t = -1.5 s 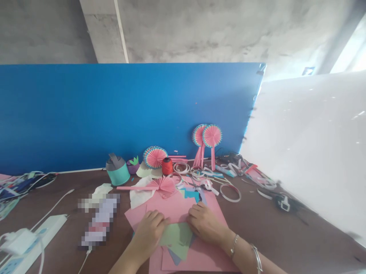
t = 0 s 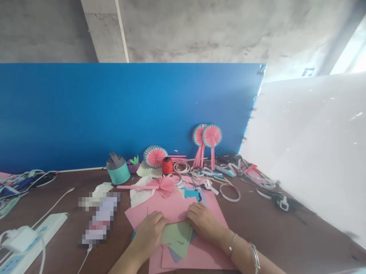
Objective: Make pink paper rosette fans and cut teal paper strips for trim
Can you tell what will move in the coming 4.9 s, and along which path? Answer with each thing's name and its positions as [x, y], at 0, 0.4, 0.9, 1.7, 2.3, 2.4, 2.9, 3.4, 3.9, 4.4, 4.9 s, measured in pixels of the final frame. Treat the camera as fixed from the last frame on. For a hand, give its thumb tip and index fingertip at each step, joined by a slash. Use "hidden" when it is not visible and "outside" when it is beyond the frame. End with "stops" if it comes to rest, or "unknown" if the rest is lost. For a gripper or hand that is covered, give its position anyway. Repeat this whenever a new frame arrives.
left hand: [161, 224]/[168, 227] [169, 226]/[174, 226] [163, 222]/[171, 225] [157, 217]/[163, 219] [164, 221]/[168, 222] [166, 221]/[172, 217] [170, 222]/[175, 220] [167, 222]/[171, 226] [158, 220]/[164, 223] [168, 219]/[173, 219] [169, 219]/[172, 224]
right hand: [189, 218]/[190, 222] [188, 217]/[190, 222] [190, 215]/[190, 220] [195, 211]/[192, 213] [191, 216]/[193, 221] [191, 216]/[191, 219] [187, 216]/[187, 219] [189, 215]/[190, 220] [195, 216]/[193, 219] [188, 216]/[189, 219] [188, 217]/[187, 220]

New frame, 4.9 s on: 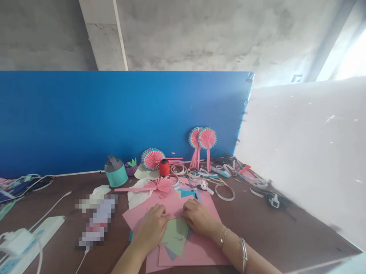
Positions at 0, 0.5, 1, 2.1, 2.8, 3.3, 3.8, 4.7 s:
left hand: [165, 218]/[169, 223] [158, 221]/[163, 224] [153, 219]/[157, 225] [167, 220]/[170, 223] [166, 219]/[170, 220] [168, 221]/[172, 223] [166, 217]/[169, 221] [155, 217]/[162, 219]
right hand: [184, 216]/[184, 219] [189, 214]/[188, 217] [196, 209]/[190, 213] [185, 215]/[184, 217] [186, 216]/[183, 217] [184, 215]/[185, 218] [190, 212]/[189, 216] [197, 207]/[195, 211]

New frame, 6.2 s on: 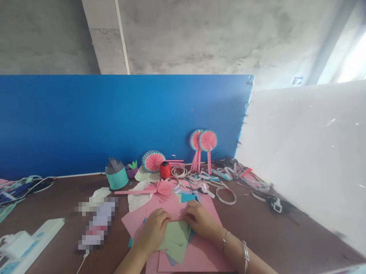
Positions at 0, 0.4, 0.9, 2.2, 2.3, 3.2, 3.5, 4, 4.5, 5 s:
left hand: [167, 219]/[172, 223] [167, 217]/[172, 221] [165, 221]/[173, 225] [171, 221]/[179, 219] [172, 221]/[179, 219] [158, 219]/[157, 226] [149, 221]/[149, 226] [139, 218]/[140, 224] [158, 231]/[165, 229] [161, 220]/[165, 223]
right hand: [186, 216]/[187, 222] [187, 217]/[188, 219] [188, 212]/[192, 219] [195, 210]/[191, 207] [193, 214]/[185, 211] [186, 220]/[187, 224] stops

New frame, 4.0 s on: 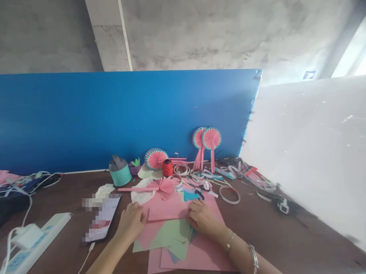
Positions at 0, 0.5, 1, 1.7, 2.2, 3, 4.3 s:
left hand: [142, 215]/[143, 220] [160, 228]/[167, 226] [163, 217]/[167, 221] [166, 213]/[170, 217] [167, 219]/[172, 222] [159, 229]/[171, 215] [166, 216]/[170, 221]
right hand: [188, 217]/[191, 221] [188, 216]/[191, 220] [189, 216]/[190, 220] [190, 210]/[188, 214] [190, 210]/[189, 213] [195, 217]/[191, 220] [190, 208]/[191, 215]

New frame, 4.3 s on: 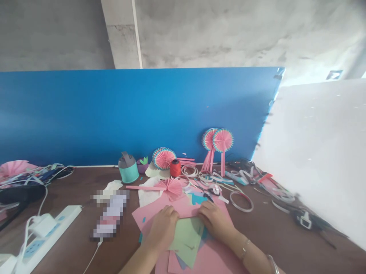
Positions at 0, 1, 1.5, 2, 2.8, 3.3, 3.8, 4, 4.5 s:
pink paper sheet with narrow folds: [184, 212] [186, 208] [182, 211] [180, 209] [179, 194] [181, 195] [187, 207] [191, 208] [191, 209]
left hand: [174, 218]/[178, 224] [182, 223]/[186, 218] [159, 222]/[164, 224] unknown
right hand: [200, 212]/[200, 220] [195, 216]/[195, 219] [206, 216]/[205, 220] [206, 210]/[208, 216] [206, 202]/[205, 189] [204, 203]/[202, 197] [202, 205]/[199, 208] [201, 207]/[200, 211] [202, 210]/[199, 214]

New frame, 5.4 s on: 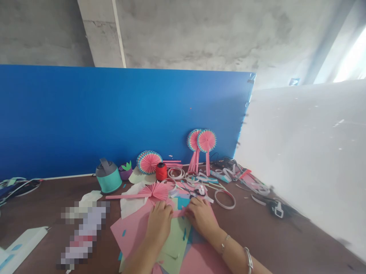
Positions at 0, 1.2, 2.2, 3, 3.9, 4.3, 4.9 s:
pink paper sheet with narrow folds: [176, 214] [173, 214] [174, 213] [175, 210] [169, 205] [174, 190] [182, 199]
left hand: [169, 212]/[172, 217] [156, 225]/[163, 224] [161, 215]/[164, 217] [165, 212]/[169, 216] [158, 204]/[165, 208] [172, 194]/[173, 199] [182, 208]/[179, 215]
right hand: [187, 210]/[186, 214] [190, 212]/[190, 218] [189, 211]/[185, 214] [190, 205]/[188, 209] [197, 196]/[197, 203] unknown

